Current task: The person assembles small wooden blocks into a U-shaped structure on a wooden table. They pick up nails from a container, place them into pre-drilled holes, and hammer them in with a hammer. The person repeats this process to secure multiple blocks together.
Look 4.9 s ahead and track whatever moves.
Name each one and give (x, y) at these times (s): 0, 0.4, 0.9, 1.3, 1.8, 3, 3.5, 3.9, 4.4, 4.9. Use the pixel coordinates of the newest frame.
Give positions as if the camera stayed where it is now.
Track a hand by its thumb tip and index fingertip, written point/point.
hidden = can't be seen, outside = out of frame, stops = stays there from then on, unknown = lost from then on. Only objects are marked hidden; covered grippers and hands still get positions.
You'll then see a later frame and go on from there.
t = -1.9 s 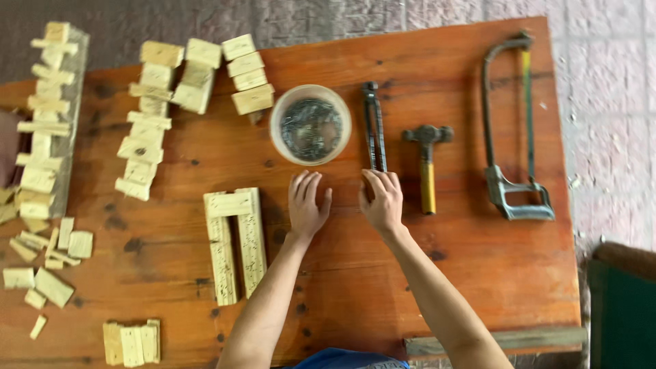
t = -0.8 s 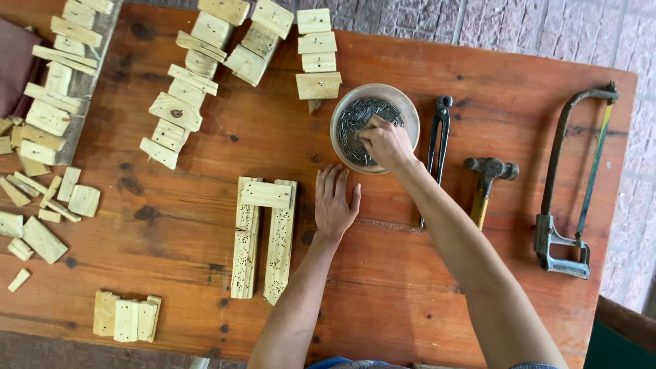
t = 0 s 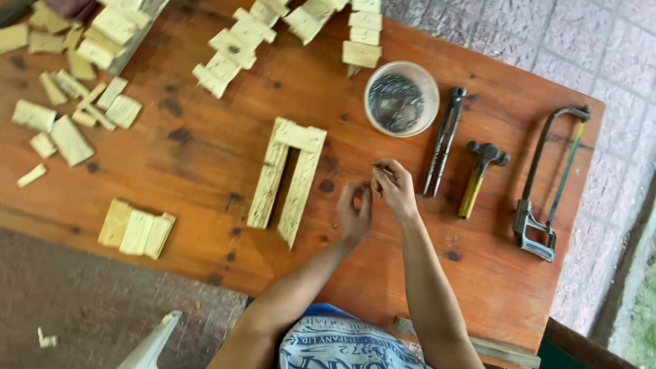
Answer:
small metal nail: (373, 166) (327, 188) (304, 156) (290, 135) (288, 129) (286, 127) (283, 129) (282, 133) hidden hidden
left hand: (366, 188)/(370, 184) (283, 185)/(279, 179) (289, 153)/(283, 113) (290, 150)/(283, 114) (288, 150)/(285, 119) (289, 150)/(285, 121) (287, 151)/(284, 121) (286, 151)/(284, 121) (286, 150)/(285, 119) (292, 162)/(289, 140)
right hand: (376, 170)/(373, 166) (329, 192)/(328, 189) (302, 161)/(307, 156) (293, 138)/(289, 135) (290, 135)/(288, 132) (289, 130)/(286, 128) (285, 135)/(283, 133) (284, 138)/(282, 137) (283, 146)/(283, 132) (332, 231)/(333, 226)

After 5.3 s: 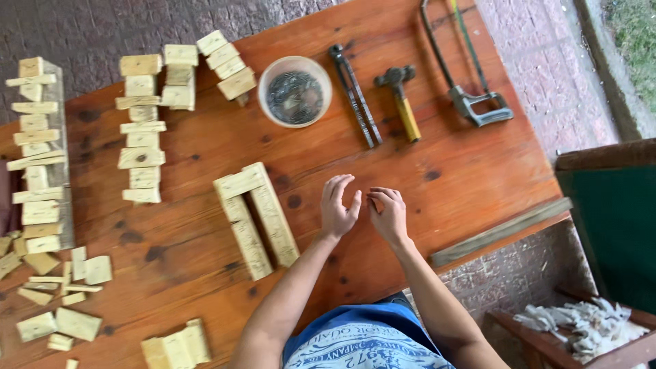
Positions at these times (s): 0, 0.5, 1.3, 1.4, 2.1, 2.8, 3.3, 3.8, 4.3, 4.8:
yellow-handled hammer: (400, 97) (400, 97) (396, 100) (398, 106) (337, 201) (250, 197) stops
left hand: (358, 190)/(353, 178) (400, 155)/(391, 142) (391, 152)/(380, 140) (390, 154)/(380, 141) (259, 217)/(255, 214) (222, 192)/(220, 189) (226, 190)/(225, 189) (224, 191)/(222, 190) (231, 195)/(213, 183) (230, 195)/(212, 182)
right hand: (370, 200)/(368, 196) (408, 139)/(419, 125) (396, 119)/(408, 117) (398, 126)/(410, 125) (341, 223)/(345, 226) (258, 221)/(252, 194) (253, 216)/(248, 189) stops

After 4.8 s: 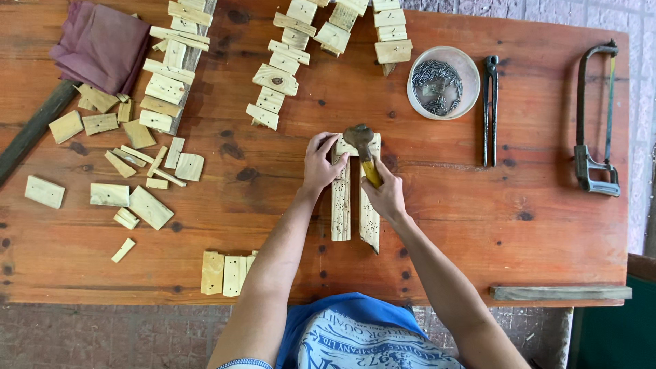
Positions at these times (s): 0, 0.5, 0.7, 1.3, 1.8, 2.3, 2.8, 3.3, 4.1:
yellow-handled hammer: (367, 160) (364, 162) (366, 162) (391, 200) (404, 206) (443, 209) (513, 193) (530, 153) (526, 128)
left hand: (347, 153)/(339, 134) (347, 153)/(339, 135) (348, 152)/(340, 133) (347, 144)/(340, 136) (362, 173)/(365, 171) (436, 209)/(437, 206) (511, 189)/(509, 189) (507, 186)/(503, 187) (504, 179)/(501, 181)
right hand: (364, 181)/(369, 159) (364, 183)/(367, 163) (363, 182)/(367, 163) (387, 220)/(395, 202) (397, 226)/(407, 208) (447, 230)/(450, 211) (525, 213)/(529, 195) (536, 169)/(553, 154) (521, 155)/(538, 140)

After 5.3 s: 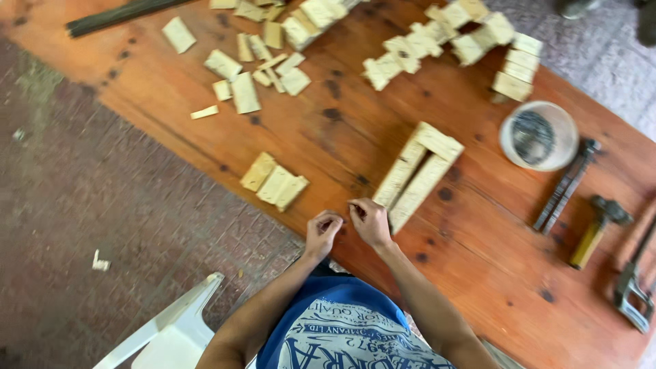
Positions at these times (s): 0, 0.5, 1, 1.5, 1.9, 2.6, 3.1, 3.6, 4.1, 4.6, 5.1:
tan wooden slat with drilled holes: (258, 171) (258, 171) (258, 171) (261, 163) (329, 166) (389, 193) (405, 192) (407, 187) (420, 172) (422, 165) (422, 164)
left hand: (341, 221)/(344, 224) (260, 208)/(263, 206) (244, 201)/(241, 195) (243, 185)/(236, 176) (309, 178)/(303, 163) (382, 206)/(378, 190) (387, 200)/(390, 180) (392, 199)/(398, 174) (408, 177)/(408, 156) (406, 161)/(410, 147) (405, 162)/(409, 150)
right hand: (351, 206)/(347, 204) (292, 186)/(287, 184) (281, 167)/(273, 156) (283, 162)/(275, 145) (346, 183)/(352, 162) (395, 222)/(412, 198) (390, 217)/(430, 195) (390, 219)/(426, 193) (418, 195)/(447, 177) (426, 186)/(444, 172) (428, 185)/(445, 172)

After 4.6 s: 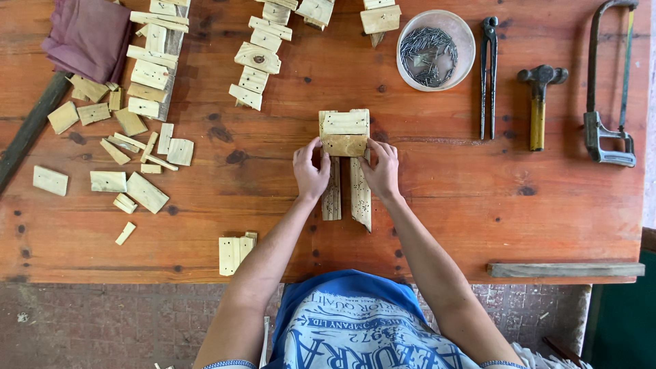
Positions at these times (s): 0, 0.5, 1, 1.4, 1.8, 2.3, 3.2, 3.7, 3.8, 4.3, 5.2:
left hand: (327, 154)/(321, 139) (327, 154)/(323, 141) (327, 155)/(324, 142) (328, 154)/(326, 143) (377, 191)/(382, 183) (433, 151)/(435, 139) (431, 135)/(428, 125) stops
right hand: (361, 161)/(368, 140) (362, 160)/(367, 140) (361, 160)/(367, 139) (365, 164)/(372, 146) (397, 187)/(398, 182) (443, 181)/(436, 181) (447, 110)/(444, 110) (443, 69)/(443, 65) (437, 69)/(435, 67) (427, 71)/(426, 69) (433, 88)/(435, 86)

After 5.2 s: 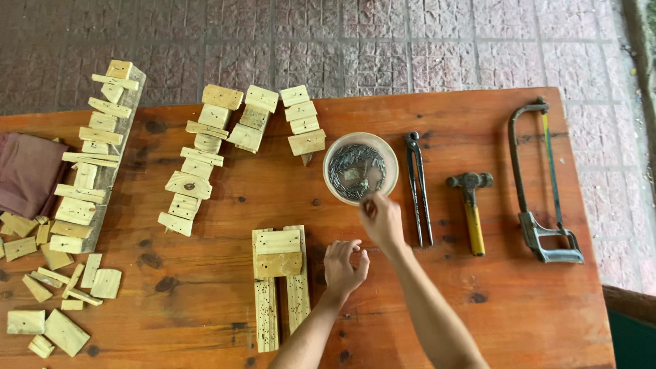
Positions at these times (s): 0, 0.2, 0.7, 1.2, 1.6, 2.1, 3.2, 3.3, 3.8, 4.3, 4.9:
small metal nail: hidden (364, 248) (380, 301) (345, 328) (305, 330) (304, 298) (289, 266) (289, 266) (286, 266) hidden hidden
left hand: (364, 252)/(362, 243) (363, 254)/(363, 245) (380, 304)/(380, 303) (340, 335)/(343, 333) (299, 338)/(299, 336) (297, 304)/(292, 286) (301, 302)/(289, 273) (301, 302)/(289, 273) (302, 300)/(289, 273) (300, 302)/(289, 273) (305, 312)/(302, 288)
right hand: (359, 207)/(360, 204) (367, 252)/(369, 249) (383, 303)/(387, 293) (348, 328)/(352, 314) (313, 328)/(315, 323) (306, 302)/(309, 296) (292, 265)/(289, 265) (292, 266)/(288, 266) (290, 267)/(286, 268) (294, 268)/(289, 266) (318, 313)/(316, 306)

